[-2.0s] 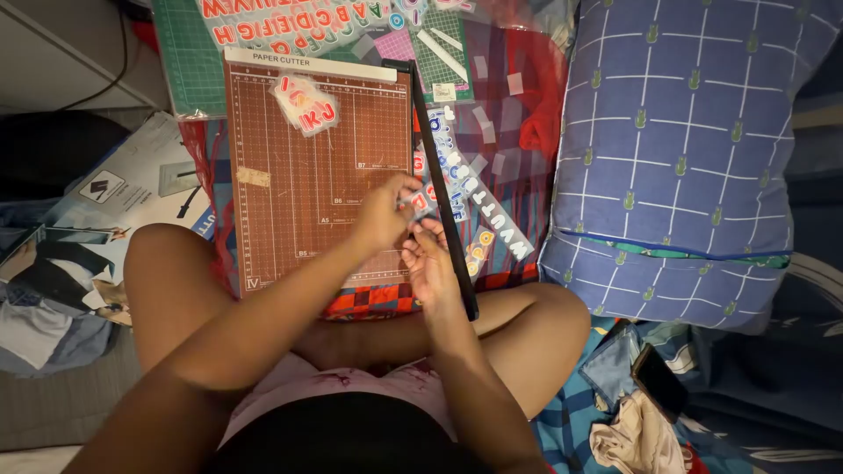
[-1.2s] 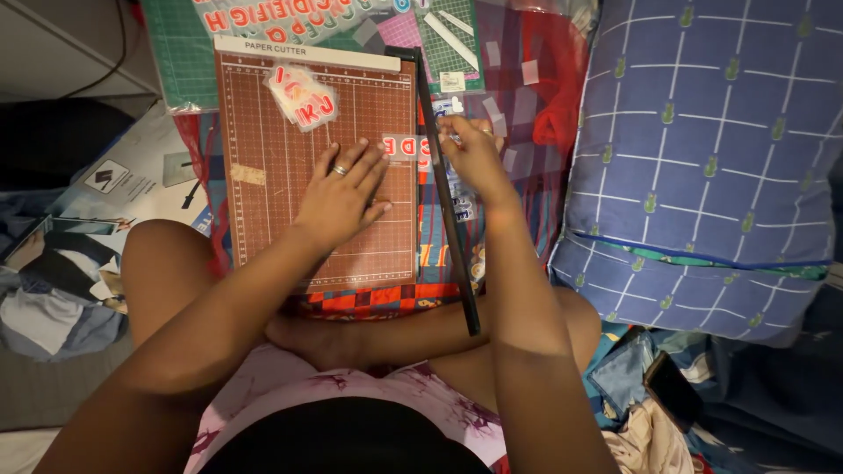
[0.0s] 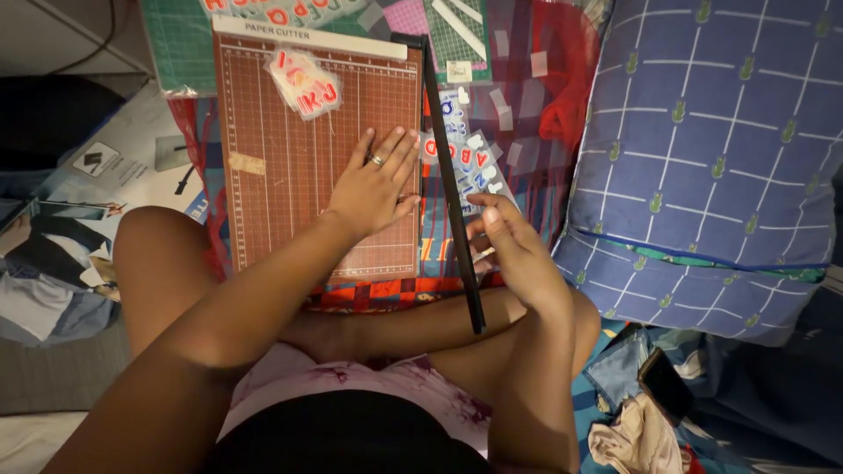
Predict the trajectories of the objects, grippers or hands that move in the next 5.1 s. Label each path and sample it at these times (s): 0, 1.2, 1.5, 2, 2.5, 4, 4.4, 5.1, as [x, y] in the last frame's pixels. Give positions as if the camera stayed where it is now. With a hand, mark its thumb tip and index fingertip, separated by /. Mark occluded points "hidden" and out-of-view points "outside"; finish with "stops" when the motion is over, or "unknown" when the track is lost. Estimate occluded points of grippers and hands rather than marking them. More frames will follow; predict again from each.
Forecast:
black blade arm of paper cutter: [452, 191] [452, 191] [447, 175] [443, 176] [444, 179] [462, 188] [457, 178] [461, 179]
laminated strip of red letters ABCD: [450, 153] [457, 138] [454, 139] [454, 138] [454, 144] [443, 148] [389, 153] [367, 150]
left hand: [415, 199]/[413, 144] [421, 198]/[416, 148] [422, 200]/[417, 147] [423, 199]/[416, 147] [411, 194]/[413, 148] [417, 152]/[405, 87] [370, 163]/[364, 146] [353, 149]/[366, 122]
right hand: [493, 217]/[474, 208] [464, 230]/[483, 202] [459, 280]/[471, 224] [451, 292]/[465, 235] [452, 284]/[461, 231] [501, 192]/[516, 161] [475, 276]/[488, 221] [465, 272]/[491, 219]

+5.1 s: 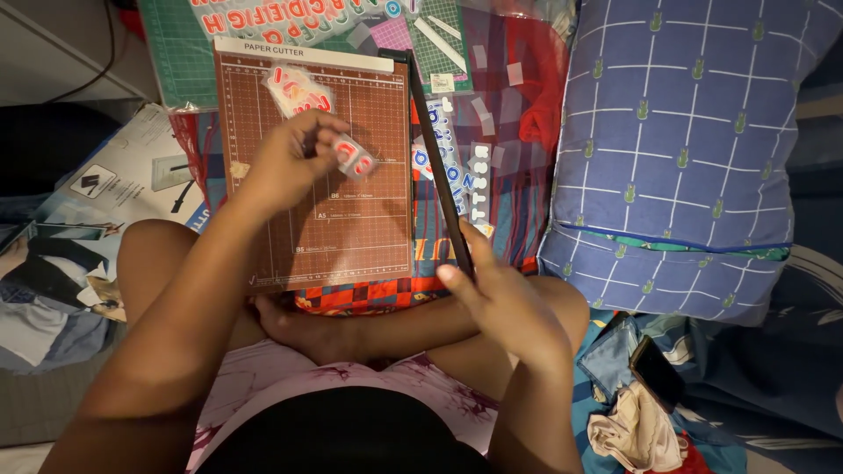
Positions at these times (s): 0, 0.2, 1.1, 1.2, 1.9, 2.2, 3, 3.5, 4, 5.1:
black blade arm of paper cutter: [440, 178] [441, 183] [441, 183] [439, 180] [427, 176] [414, 173] [423, 177] [425, 184] [424, 178] [436, 183]
laminated strip of red letters ABCD: [350, 155] [387, 202] [388, 162] [379, 156] [385, 146] [385, 147] [396, 154] [397, 159] [404, 159] [399, 171]
left hand: [338, 155]/[349, 130] [370, 195]/[382, 149] [350, 162]/[355, 150] [351, 161]/[352, 151] [363, 148]/[363, 142] [364, 151]/[365, 142] [381, 155]/[384, 148] [386, 160]/[385, 154] [396, 155]/[398, 151] [388, 163]/[390, 161]
right hand: [449, 263]/[470, 214] [472, 242]/[484, 201] [459, 243]/[490, 191] [458, 262]/[481, 211] [439, 285]/[451, 242] [417, 289]/[434, 247] [435, 300]/[445, 251] [438, 297]/[449, 251] [435, 295]/[443, 247] [445, 272]/[462, 232]

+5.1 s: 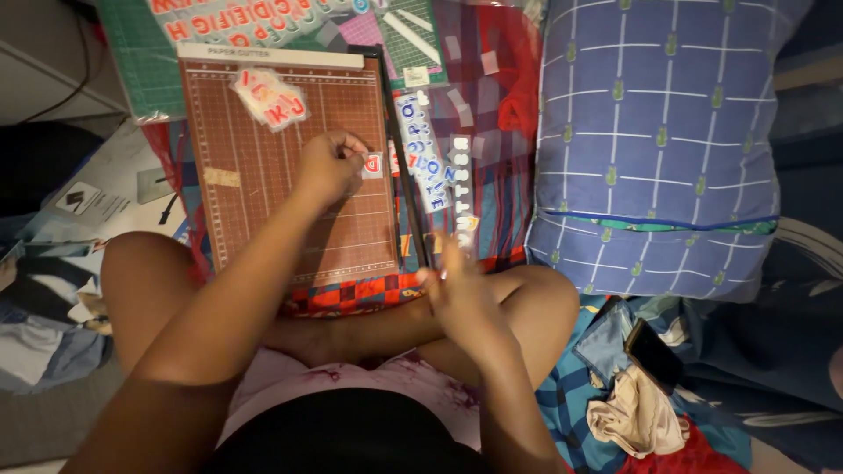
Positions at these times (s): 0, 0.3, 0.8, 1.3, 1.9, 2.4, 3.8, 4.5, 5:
laminated strip of red letters ABCD: [373, 165] [342, 166] [339, 214] [352, 180] [370, 155] [372, 152] [375, 150] stops
left hand: [361, 157]/[364, 154] [322, 173]/[322, 170] [325, 206]/[325, 170] [346, 172]/[342, 169] [362, 191]/[364, 161] [370, 198]/[366, 146] [362, 207]/[368, 156] stops
right hand: [421, 264]/[436, 222] [351, 244]/[362, 216] [348, 208]/[350, 208] [405, 274]/[428, 232] [411, 294]/[428, 243] [413, 304]/[425, 247] [397, 158]/[395, 158] [386, 152]/[387, 154] [406, 256]/[425, 212]

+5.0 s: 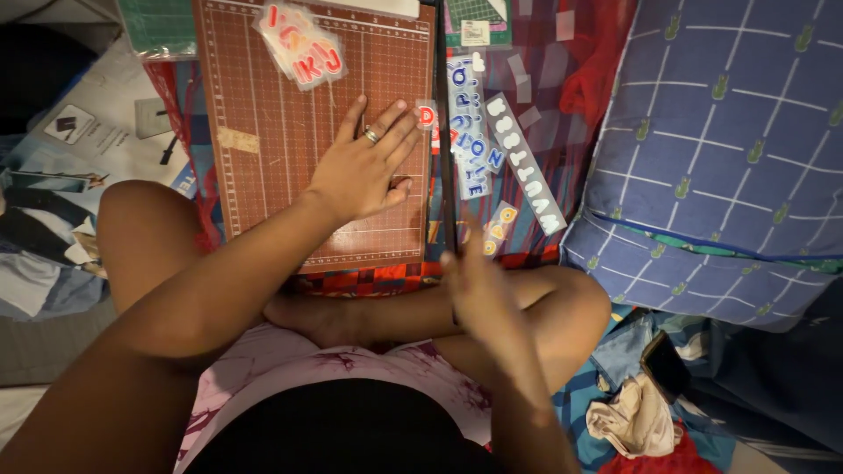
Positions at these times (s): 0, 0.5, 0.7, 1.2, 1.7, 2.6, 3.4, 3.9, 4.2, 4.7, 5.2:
black blade arm of paper cutter: [445, 155] [441, 138] [440, 138] [460, 133] [446, 145] [457, 144] [468, 161] [468, 161] [468, 161] [468, 158] [451, 148]
laminated strip of red letters ABCD: [425, 116] [423, 114] [422, 114] [425, 121] [423, 119] [425, 122] [469, 147] stops
laminated strip of red letters RSTTUVW with white backs: [524, 163] [524, 163] [524, 163] [524, 163] [524, 163] [524, 163] [530, 168] [528, 129] [431, 142] [384, 135] [379, 122]
left hand: [409, 185]/[414, 127] [407, 180]/[411, 124] [408, 179]/[411, 123] [409, 184]/[413, 130] [404, 183]/[410, 126] [411, 183]/[411, 127] [409, 180]/[423, 120] [419, 174]/[423, 122] [417, 124]/[440, 109] [327, 138]/[332, 117] [332, 122]/[337, 105]
right hand: [449, 248]/[477, 203] [435, 263]/[456, 214] [437, 266]/[455, 220] [478, 268]/[491, 207] [445, 265]/[463, 217] [471, 283]/[482, 238] [458, 127]/[470, 108] [542, 153]/[544, 147] [462, 159]/[470, 149] [473, 264]/[495, 218] [449, 288]/[471, 222]

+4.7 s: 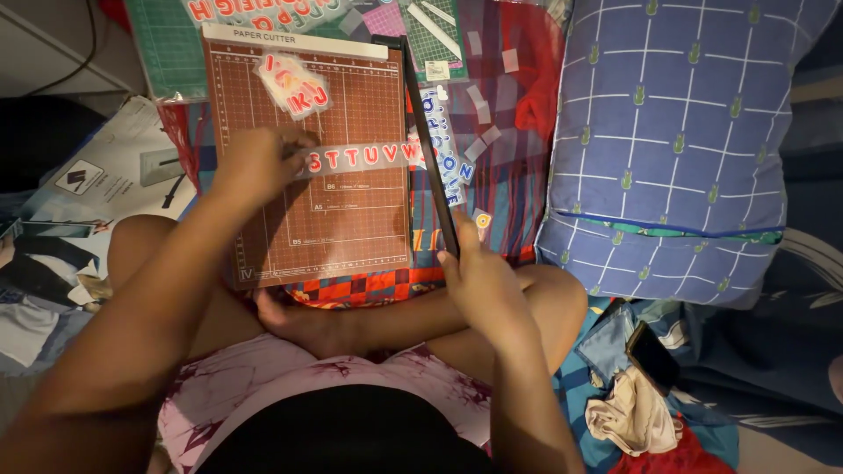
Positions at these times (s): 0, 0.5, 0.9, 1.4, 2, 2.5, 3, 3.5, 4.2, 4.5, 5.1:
black blade arm of paper cutter: [431, 165] [417, 161] [412, 159] stops
laminated strip of red letters RSTTUVW with white backs: [358, 157] [354, 146] [353, 145] [353, 147] [365, 145] [357, 142] [367, 144] [367, 142] [377, 149] stops
left hand: [307, 161]/[311, 143] [310, 148]/[314, 133] [308, 147]/[314, 132] [309, 149]/[314, 133] [330, 144]/[337, 129] [329, 140]/[335, 125] [342, 139]/[351, 128] [347, 139]/[354, 128] [361, 144]/[370, 133] stops
right hand: [446, 257]/[461, 215] [429, 287]/[443, 225] [425, 283]/[436, 229] [429, 280]/[439, 228] [428, 282]/[438, 225] [419, 289]/[430, 229] [427, 275]/[436, 224] [412, 283]/[423, 227] [418, 283]/[429, 229] [420, 287]/[430, 232] [419, 290]/[432, 236]

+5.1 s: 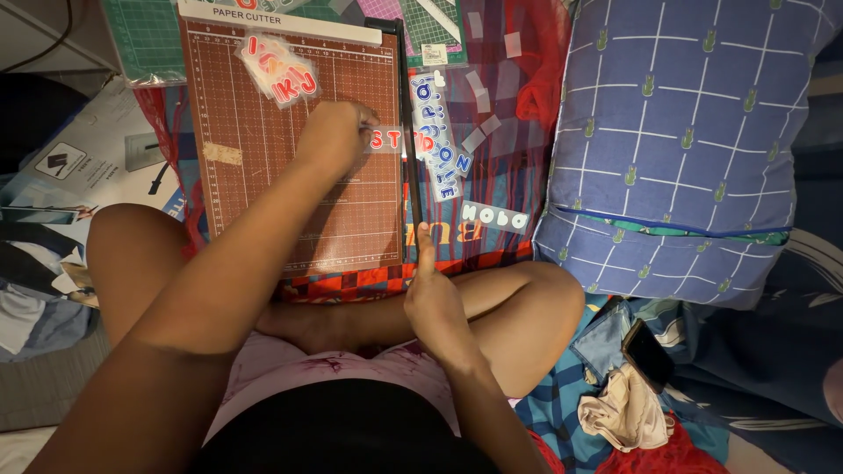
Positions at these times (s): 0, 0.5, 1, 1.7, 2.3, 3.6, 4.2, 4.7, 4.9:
black blade arm of paper cutter: [411, 155] [426, 148] [423, 143] [414, 146] [405, 151] [409, 148] [413, 161] [415, 145] [410, 144]
laminated strip of red letters RSTTUVW with white backs: [379, 140] [381, 139] [388, 138] [386, 130] [382, 138] [383, 132] [384, 139] [393, 128] [390, 132]
left hand: [369, 132]/[376, 123] [371, 137]/[378, 125] [370, 136]/[368, 118] [375, 127]/[366, 104] [378, 131]/[369, 119] [372, 133]/[376, 124] [371, 143]/[372, 134] [382, 128]/[385, 119] [382, 129]/[387, 120]
right hand: [419, 285]/[433, 231] [447, 268]/[455, 209] [441, 265]/[449, 209] [426, 277]/[439, 221] [413, 284]/[426, 226] [419, 283]/[432, 221] [428, 282]/[440, 228] [430, 275]/[440, 215] [423, 276]/[434, 218]

